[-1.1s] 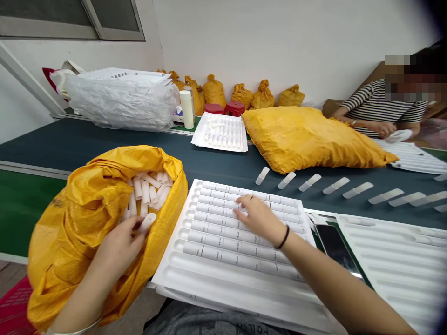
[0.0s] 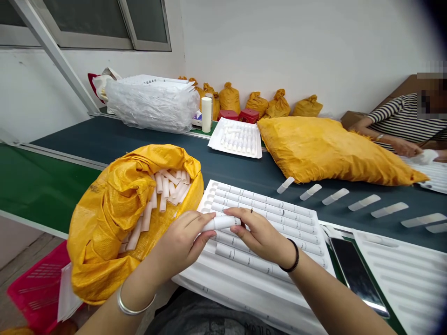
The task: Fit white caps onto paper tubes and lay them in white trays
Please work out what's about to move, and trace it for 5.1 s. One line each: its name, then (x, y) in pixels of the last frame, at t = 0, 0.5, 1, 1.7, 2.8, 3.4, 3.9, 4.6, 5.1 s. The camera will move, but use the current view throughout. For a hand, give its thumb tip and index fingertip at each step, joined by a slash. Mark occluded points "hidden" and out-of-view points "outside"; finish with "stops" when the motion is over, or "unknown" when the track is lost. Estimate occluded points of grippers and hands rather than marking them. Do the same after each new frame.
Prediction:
white tube: (215, 221) (246, 179) (315, 188) stops
white tube: hidden hidden hidden (178, 214) (239, 231) (268, 176) (287, 181) stops
left hand: (211, 233)/(218, 215) (192, 212)/(189, 192) (134, 189)/(122, 181) (182, 214)/(181, 203) (218, 236)/(225, 221) (163, 216)/(158, 216) (186, 210)/(188, 202) (214, 239)/(221, 225) (223, 244)/(234, 217)
right hand: (233, 227)/(225, 213) (251, 187)/(251, 181) (270, 180)/(277, 194) (230, 234)/(224, 226) (243, 226)/(232, 223) (259, 182)/(260, 179) (242, 261)/(242, 259) (249, 233)/(237, 217) (232, 243)/(225, 232)

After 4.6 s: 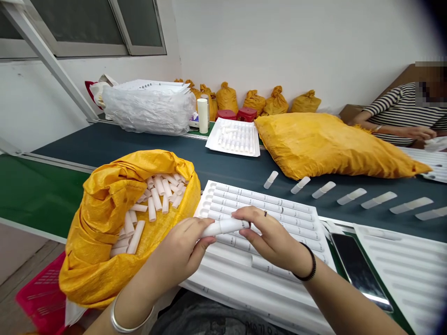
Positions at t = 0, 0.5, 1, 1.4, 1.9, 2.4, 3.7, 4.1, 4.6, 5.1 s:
white tube: hidden hidden (261, 178) (280, 181) stops
white tube: hidden hidden hidden (180, 205) (193, 211) hidden (255, 175) stops
left hand: (210, 239)/(217, 225) (219, 244)/(229, 217) (147, 231)/(148, 229) (182, 213)/(180, 205) (202, 231)/(208, 216) (201, 230)/(207, 216) (158, 209)/(162, 209) (184, 209)/(180, 199) (173, 200)/(166, 198) (184, 213)/(184, 207)
right hand: (244, 232)/(231, 217) (228, 243)/(222, 232) (258, 184)/(263, 183) (225, 242)/(225, 239) (231, 223)/(218, 213) (229, 218)/(222, 221) (250, 180)/(254, 181) (216, 234)/(211, 229) (196, 232)/(187, 231) (221, 210)/(207, 197)

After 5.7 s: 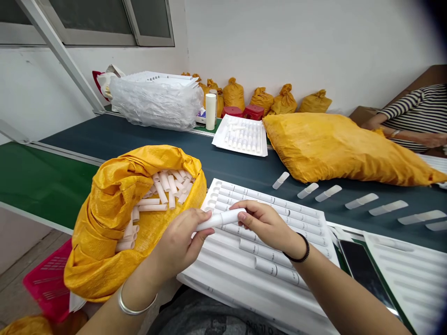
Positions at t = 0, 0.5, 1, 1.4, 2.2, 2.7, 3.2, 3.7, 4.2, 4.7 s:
white tube: (212, 221) (228, 228) (267, 175) (296, 182) stops
white tube: hidden hidden hidden (195, 204) (239, 221) (237, 223) (236, 228) (260, 175) (273, 176) (273, 176)
white tube: hidden hidden hidden hidden hidden hidden hidden hidden (182, 198) (206, 211)
left hand: (208, 230)/(212, 216) (215, 242)/(225, 232) (154, 209)/(158, 208) (190, 207)/(190, 201) (216, 234)/(220, 221) (211, 232)/(222, 228) (213, 234)/(221, 231) (165, 206)/(168, 196) (180, 202)/(181, 193) (203, 221)/(208, 205)
right hand: (237, 213)/(230, 213) (229, 242)/(223, 240) (262, 178)/(266, 178) (252, 250)/(251, 248) (249, 224)/(239, 212) (244, 213)/(242, 227) (241, 227)/(233, 220) (252, 184)/(252, 180) (228, 210)/(231, 211) (231, 215)/(222, 204)

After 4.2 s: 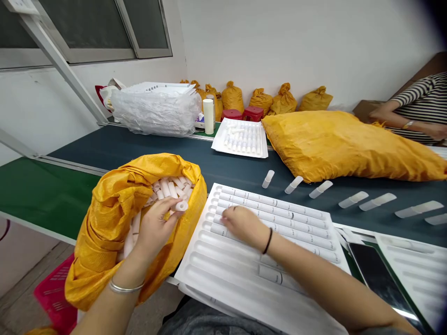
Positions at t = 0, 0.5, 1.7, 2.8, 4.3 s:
white tube: (180, 206) (203, 221) hidden (294, 190) (294, 190)
white tube: hidden hidden hidden (208, 229) (256, 176)
left hand: (179, 210)/(180, 201) (201, 229)/(207, 212) (163, 209)/(169, 204) (205, 235)/(209, 215) (169, 212)/(178, 208)
right hand: (229, 215)/(231, 216) (229, 222)/(219, 212) unknown

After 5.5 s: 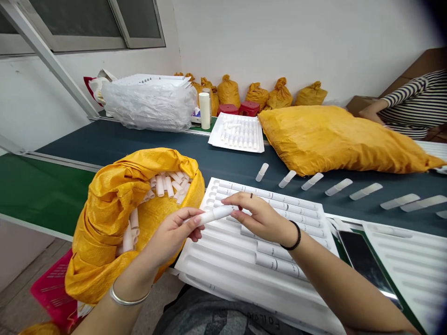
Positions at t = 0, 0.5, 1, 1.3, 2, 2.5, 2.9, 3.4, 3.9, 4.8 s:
white tube: (205, 217) (209, 217) (209, 218) (208, 223) (269, 174) stops
white tube: hidden hidden hidden hidden (176, 187) (198, 208) (212, 216) (222, 173) (242, 170) (249, 173)
white tube: hidden hidden hidden hidden hidden hidden hidden hidden (180, 200) (195, 215)
left hand: (201, 218)/(204, 215) (204, 228)/(214, 209) (207, 229)/(215, 206) (209, 233)/(210, 202) (180, 190)/(181, 183) (196, 210)/(194, 203) (211, 223)/(214, 209) (187, 194)/(186, 184) (179, 205)/(179, 204) (201, 221)/(205, 199)
right hand: (233, 213)/(222, 203) (231, 207)/(225, 208) (228, 214)/(221, 210) (224, 225)/(219, 216) (239, 201)/(241, 200) (236, 208)/(228, 198) (235, 217)/(225, 206) (232, 183)/(232, 180) (230, 189)/(233, 191) (227, 215)/(217, 202)

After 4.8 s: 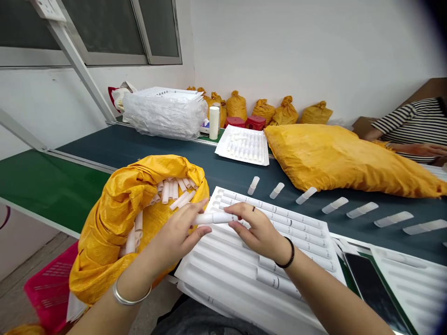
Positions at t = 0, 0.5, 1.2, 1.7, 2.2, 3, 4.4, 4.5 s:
white tube: (210, 219) (209, 219) (268, 182) stops
white tube: hidden hidden (182, 195) (212, 215) (223, 221) (239, 179) (249, 181) (249, 181)
left hand: (206, 227)/(211, 207) (203, 224)/(206, 211) (182, 200)/(182, 193) (211, 224)/(215, 210) (213, 231)/(217, 220) (171, 205)/(172, 202) (207, 225)/(207, 216) (208, 225)/(207, 217)
right hand: (232, 223)/(223, 210) (224, 218)/(221, 211) (241, 216)/(242, 216) (243, 219)/(235, 208) (243, 222)/(235, 212) (235, 181)/(238, 179) (231, 214)/(224, 209) (231, 216)/(223, 209)

